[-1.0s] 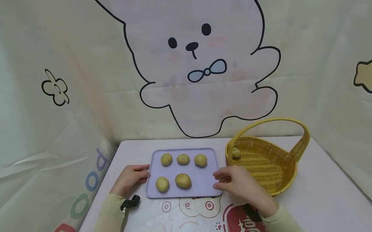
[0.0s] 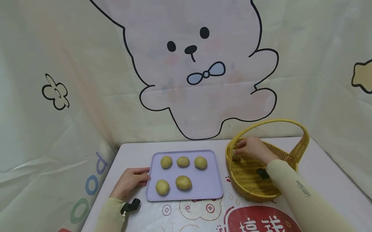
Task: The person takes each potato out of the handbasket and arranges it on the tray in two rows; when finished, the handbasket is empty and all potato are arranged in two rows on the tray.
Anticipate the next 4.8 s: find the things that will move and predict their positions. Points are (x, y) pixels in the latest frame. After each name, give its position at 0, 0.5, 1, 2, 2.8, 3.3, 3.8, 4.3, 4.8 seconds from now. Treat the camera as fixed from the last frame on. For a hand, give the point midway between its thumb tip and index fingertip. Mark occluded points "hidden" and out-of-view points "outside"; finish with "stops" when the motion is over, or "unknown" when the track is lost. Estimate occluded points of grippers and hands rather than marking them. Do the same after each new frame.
small yellow potato: (236, 155) (237, 155) (245, 157) (209, 179) (201, 179) (201, 178) (201, 179) (201, 181) (202, 183)
right hand: (238, 152) (237, 155) (246, 158) (212, 179) (202, 179) stops

